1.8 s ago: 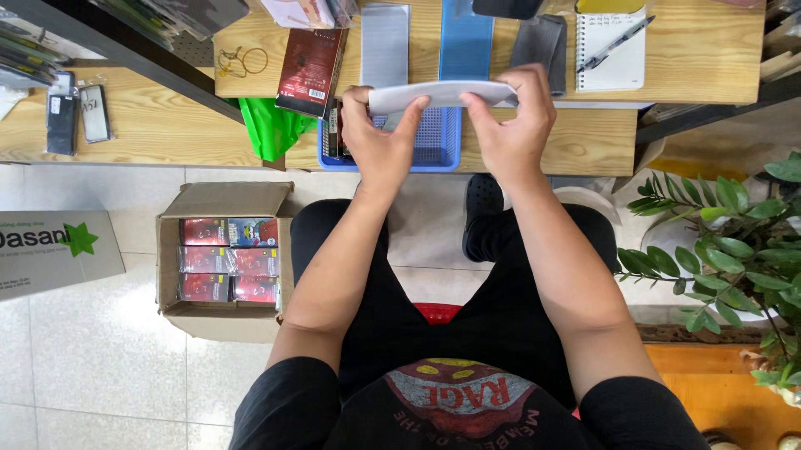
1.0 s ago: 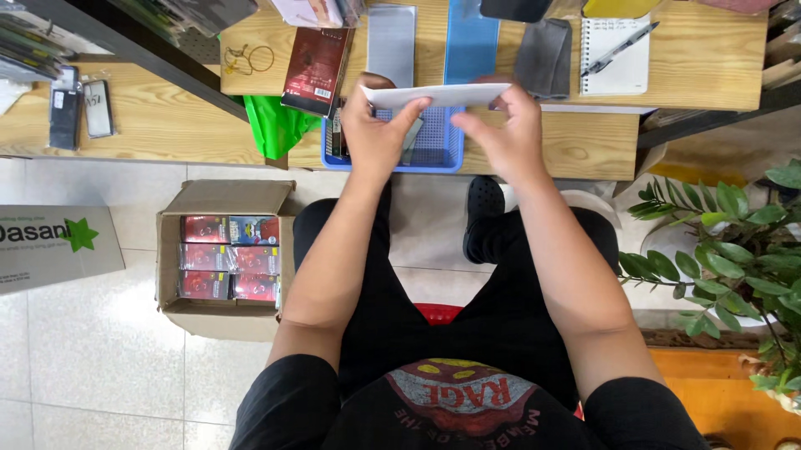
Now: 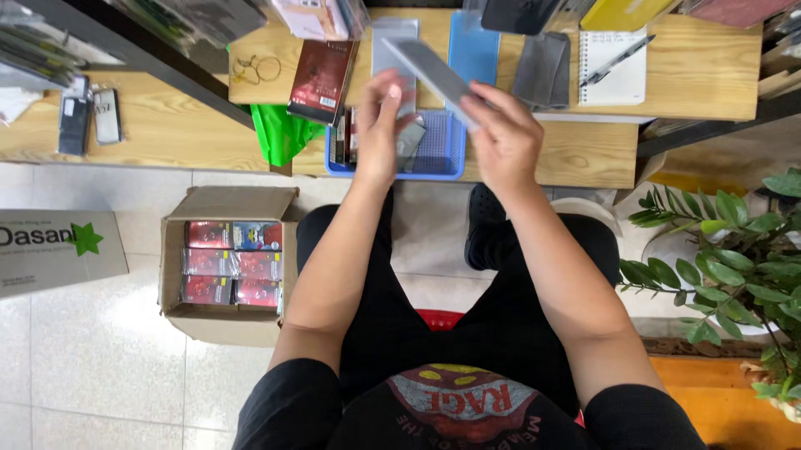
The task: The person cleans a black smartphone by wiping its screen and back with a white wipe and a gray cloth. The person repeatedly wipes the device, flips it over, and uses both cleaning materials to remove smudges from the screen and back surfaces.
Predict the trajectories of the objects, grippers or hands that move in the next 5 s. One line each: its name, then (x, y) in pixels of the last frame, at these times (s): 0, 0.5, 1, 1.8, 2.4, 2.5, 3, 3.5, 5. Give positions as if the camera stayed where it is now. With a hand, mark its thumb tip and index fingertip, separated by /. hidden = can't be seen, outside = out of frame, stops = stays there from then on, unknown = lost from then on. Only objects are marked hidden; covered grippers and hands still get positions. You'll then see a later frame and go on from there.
white paper sleeve: (433, 79) (413, 84) (447, 108) (459, 86) (466, 54) stops
left hand: (395, 89)/(396, 77) (414, 98)/(411, 86) (437, 119)/(433, 113) (438, 109)/(417, 87) (461, 135)/(445, 113) (461, 135)/(446, 112) (473, 140)/(457, 100) (472, 139)/(455, 98) (470, 131)/(451, 84)
right hand: (471, 111)/(464, 96) (443, 128)/(439, 121) (455, 118)/(464, 121) (472, 102)/(469, 94) (490, 61)/(493, 49) (492, 68)/(496, 51) (503, 72)/(506, 61) (481, 87)/(492, 77) (482, 71)/(495, 42)

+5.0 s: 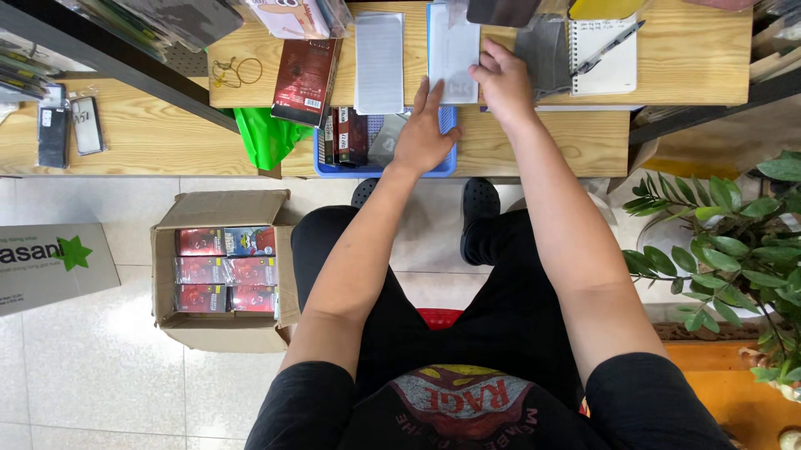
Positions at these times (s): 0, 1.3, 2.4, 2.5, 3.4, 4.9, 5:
white paper sleeve: (379, 63) (385, 62) (403, 134) (407, 133) (383, 121) (442, 240) (433, 244)
black screen protector with eagle logo: hidden hidden (400, 66) (402, 62) (366, 40) (459, 164) (451, 176)
left hand: (460, 129)/(439, 82) (372, 86)/(370, 87) (357, 97)/(433, 90) (359, 97)/(435, 89) (331, 92)/(415, 86) (424, 138)/(491, 152) (415, 131)/(483, 137)
right hand: (470, 67)/(482, 37) (446, 125)/(443, 110) (405, 181)/(407, 183) (409, 180)/(408, 175) (423, 172)/(421, 175) (495, 108)/(446, 95) (489, 113)/(437, 104)

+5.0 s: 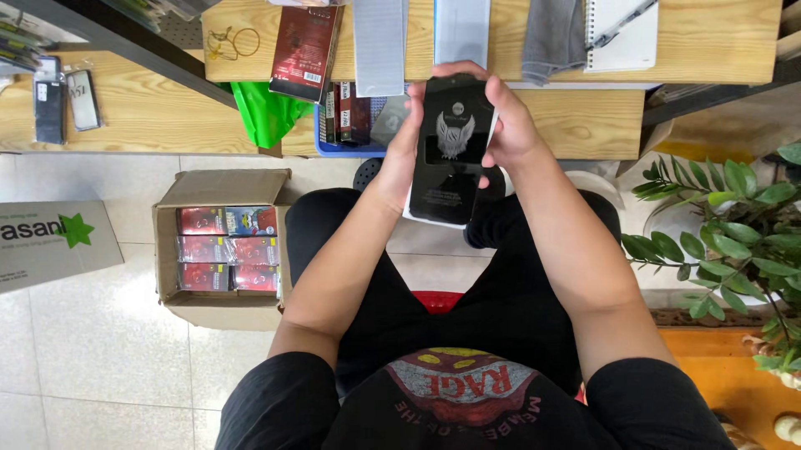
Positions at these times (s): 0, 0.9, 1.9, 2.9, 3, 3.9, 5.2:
white paper sleeve: (432, 221) (422, 57) (404, 63) (404, 50) (388, 41) (415, 52) (310, 31)
black screen protector with eagle logo: (452, 150) (422, 127) (430, 126) (404, 121) (395, 116) (415, 127) (361, 95)
left hand: (415, 100)/(487, 108) (369, 83)/(443, 53) (391, 82)/(441, 75) (360, 68)/(418, 42) (340, 64)/(400, 36) (372, 71)/(434, 65) (295, 49)/(380, 34)
right hand: (494, 80)/(439, 71) (519, 58)/(525, 106) (457, 132)/(463, 46) (398, 194)/(378, 127) (391, 210)/(366, 150) (435, 154)/(427, 86) (370, 220)/(353, 168)

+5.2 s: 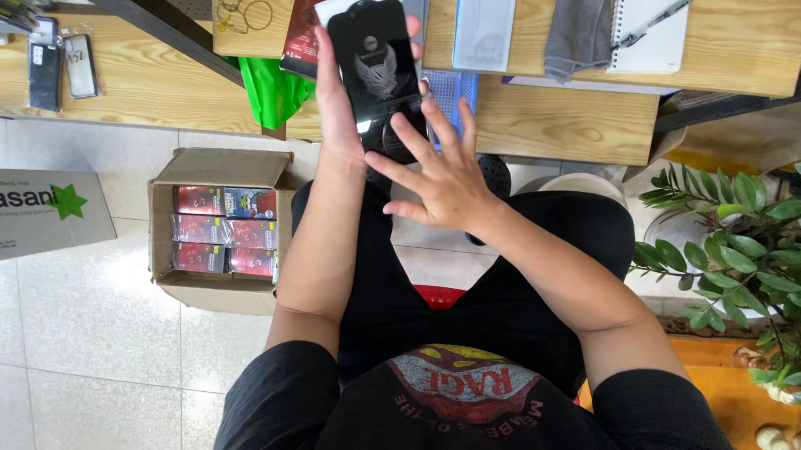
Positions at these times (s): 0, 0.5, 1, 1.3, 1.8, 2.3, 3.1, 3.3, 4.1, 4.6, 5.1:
white paper sleeve: (334, 10) outside (388, 7) (438, 32) (452, 57) (439, 56) (439, 49) (438, 50) (306, 15) (340, 11) (435, 39)
black screen protector with eagle logo: (382, 82) (357, 70) (399, 93) (426, 114) (446, 132) (447, 129) (448, 124) (447, 125) (367, 78) (389, 82) (439, 118)
left hand: (318, 28)/(407, 19) (290, 29)/outside (346, 27)/(428, 37) (391, 41)/(461, 59) (415, 70)/(475, 87) (413, 72)/(464, 68) (413, 71)/(465, 65) (408, 74)/(461, 62) (298, 41)/(352, 3) (325, 34)/(411, 12) (399, 60)/(474, 63)
right hand: (382, 213)/(368, 158) (421, 176)/(403, 122) (420, 180)/(394, 126) (491, 99)/(493, 26) (481, 106)/(487, 24) (462, 127)/(456, 49) (473, 124)/(467, 48) (483, 121)/(480, 49) (443, 176)/(416, 106) (408, 208)/(374, 154) (472, 148)/(448, 74)

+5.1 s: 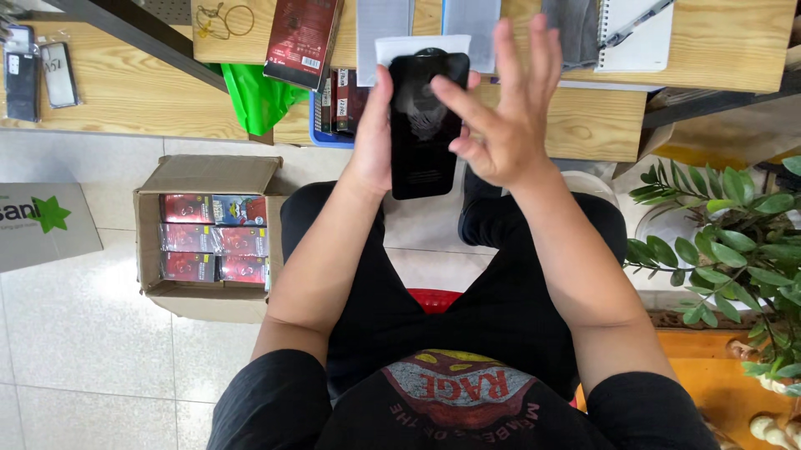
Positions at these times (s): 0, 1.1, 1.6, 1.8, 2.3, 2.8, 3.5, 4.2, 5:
white paper sleeve: (419, 44) (269, 12) (303, 27) (301, 27) (291, 16) (315, 14) (421, 52) (412, 43) (427, 79)
black screen protector with eagle logo: (425, 124) (338, 83) (352, 89) (348, 86) (346, 83) (365, 90) (415, 136) (411, 125) (421, 144)
left hand: (382, 66)/(459, 68) (257, 35)/(333, 2) (272, 53)/(335, 29) (269, 54)/(338, 24) (268, 41)/(328, 8) (297, 34)/(382, 20) (384, 57)/(433, 71) (372, 53)/(437, 74) (437, 103)/(458, 61)
right hand: (460, 153)/(434, 79) (380, 182)/(376, 179) (374, 195)/(365, 162) (383, 185)/(376, 152) (407, 170)/(402, 130) (430, 191)/(406, 148) (446, 152)/(460, 78) (445, 146)/(456, 62) (453, 161)/(433, 90)

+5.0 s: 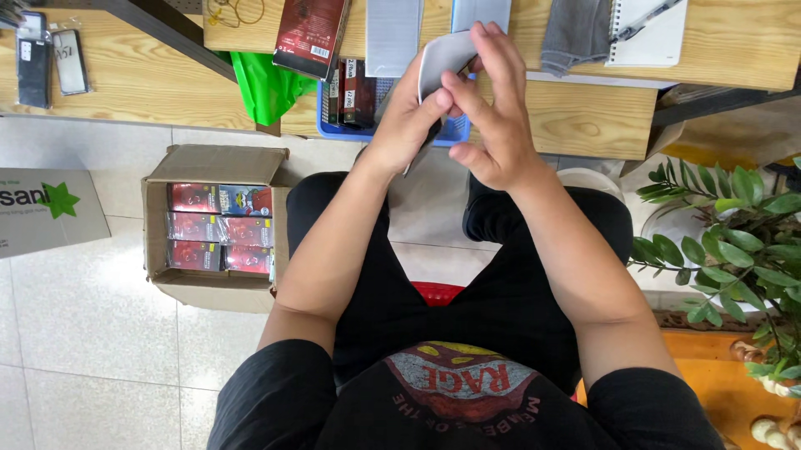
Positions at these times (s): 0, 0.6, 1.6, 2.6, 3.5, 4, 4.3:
white paper sleeve: (438, 69) (442, 74) (420, 99) (388, 99) (381, 95) (383, 141) (371, 10)
black screen protector with eagle logo: (429, 135) hidden (418, 117) (395, 98) (402, 81) (374, 71) (409, 87)
left hand: (448, 93)/(469, 51) (450, 123)/(457, 40) (429, 53)/(439, 69) (384, 29)/(391, 43) (358, 24)/(406, 50) (323, 27)/(390, 16) (355, 49)/(444, 34)
right hand: (461, 151)/(444, 79) (493, 109)/(473, 46) (436, 119)/(432, 57) (397, 169)/(390, 124) (415, 137)/(401, 135) (436, 122)/(438, 108) (526, 49)/(519, 60)

